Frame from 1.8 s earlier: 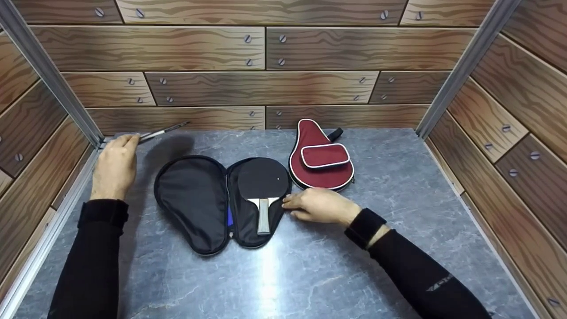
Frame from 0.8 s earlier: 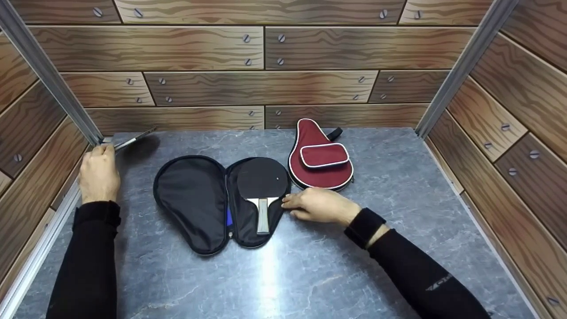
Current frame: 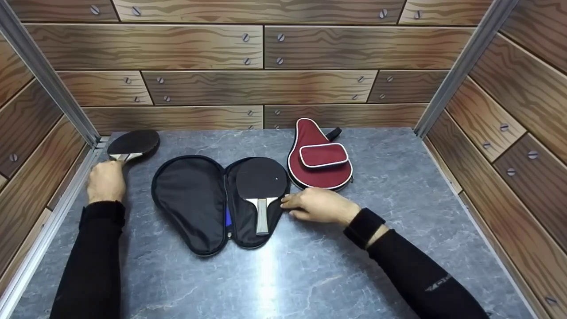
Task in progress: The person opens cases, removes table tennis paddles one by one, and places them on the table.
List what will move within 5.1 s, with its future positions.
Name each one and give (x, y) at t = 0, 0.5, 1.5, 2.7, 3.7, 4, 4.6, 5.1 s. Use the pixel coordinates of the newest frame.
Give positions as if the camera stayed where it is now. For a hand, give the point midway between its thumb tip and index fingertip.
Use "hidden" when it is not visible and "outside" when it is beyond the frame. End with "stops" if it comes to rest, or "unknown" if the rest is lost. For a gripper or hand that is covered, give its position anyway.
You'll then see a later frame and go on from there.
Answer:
left hand: (134, 170) (139, 183) (156, 164) (215, 162) (261, 201) (267, 212) (273, 225) (274, 227)

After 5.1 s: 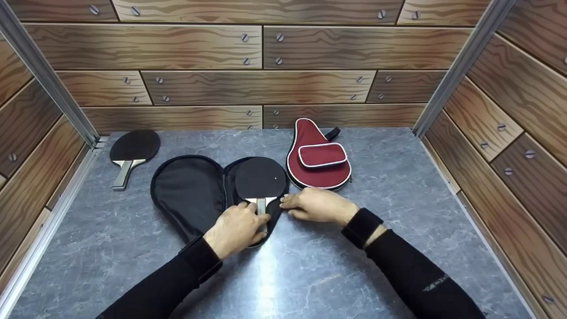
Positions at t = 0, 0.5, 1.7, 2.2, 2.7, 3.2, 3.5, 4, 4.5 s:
black table tennis paddle with white speck: (260, 187) (257, 184) (249, 169) (243, 167) (236, 151) (219, 141) (204, 137) (188, 138) (180, 140)
blue paddle case with black lining: (221, 199) (221, 199) (221, 199) (221, 199) (221, 199) (221, 199) (224, 204) (226, 208) (229, 211)
left hand: (273, 226) (267, 223) (245, 178) (236, 172) (225, 163) (204, 155) (193, 151) (183, 152) (175, 156)

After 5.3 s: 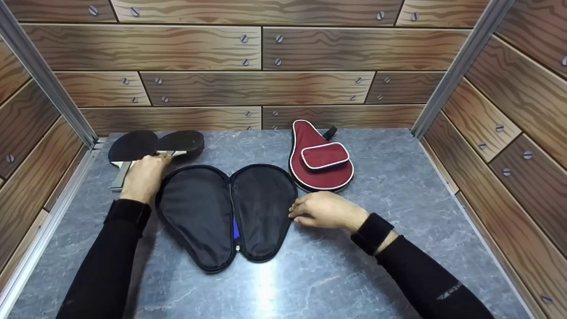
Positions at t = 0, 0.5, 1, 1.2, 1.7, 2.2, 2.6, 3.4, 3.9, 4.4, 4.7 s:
blue paddle case with black lining: (228, 212) (228, 212) (228, 212) (228, 212) (228, 212) (228, 212) (228, 211) (234, 209) (239, 208) stops
left hand: (179, 167) (178, 177) (180, 181) (180, 182) (177, 181) (180, 189) (181, 190) (201, 186) (219, 186) (237, 181) (246, 180)
right hand: (301, 222) (301, 222) (301, 222) (301, 222) (301, 222) (301, 222) (301, 222) (300, 222) (300, 222) (294, 223) (288, 224)

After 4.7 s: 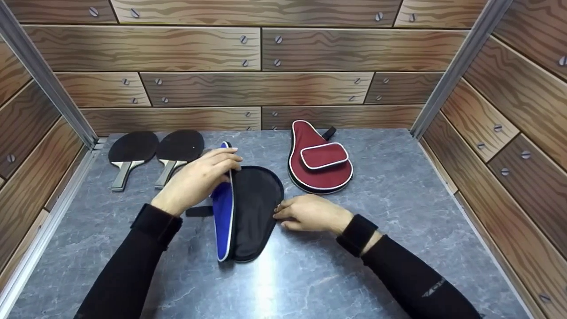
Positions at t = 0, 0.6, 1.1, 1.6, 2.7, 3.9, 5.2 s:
blue paddle case with black lining: (239, 205) (237, 203) (240, 203) (242, 206) (240, 206) (221, 203) (190, 200)
left hand: (245, 180) (253, 171) (261, 173) (270, 182) (271, 203) (252, 232) (219, 224)
right hand: (287, 224) (283, 226) (283, 226) (284, 227) (296, 215) (303, 208) (312, 191)

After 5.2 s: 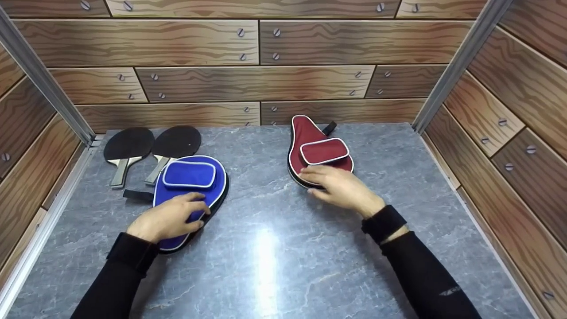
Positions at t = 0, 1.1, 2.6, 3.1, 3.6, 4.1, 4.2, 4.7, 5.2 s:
red paddle case: (319, 155) (317, 156) (287, 174) (290, 174) (289, 176) (288, 174) (287, 172) (280, 168) (280, 169)
left hand: (218, 222) (264, 186) (302, 179) (299, 182) (298, 185) (297, 180) (296, 178) (289, 172) (289, 172)
right hand: (312, 188) (338, 157) (309, 173) (333, 168) (332, 187) (334, 184) (333, 184) (325, 191) (320, 200)

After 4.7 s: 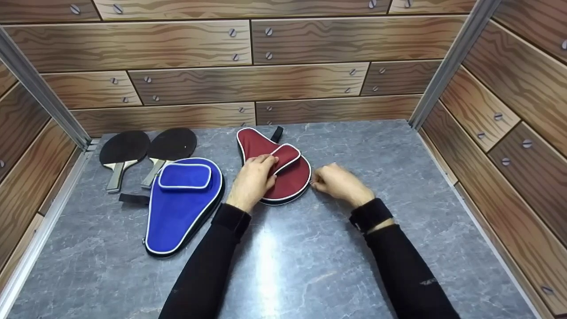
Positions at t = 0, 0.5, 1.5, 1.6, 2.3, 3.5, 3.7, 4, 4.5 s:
red paddle case: (276, 168) (275, 169) (283, 174) (284, 175) (291, 180) (291, 175) (290, 174) (287, 171) (284, 168)
left hand: (285, 172) (285, 171) (302, 180) (303, 182) (302, 191) (282, 183) (281, 181) (279, 178) (276, 176)
right hand: (322, 190) (317, 199) (334, 195) (336, 194) (345, 179) (343, 176) (343, 178) (341, 179) (337, 184)

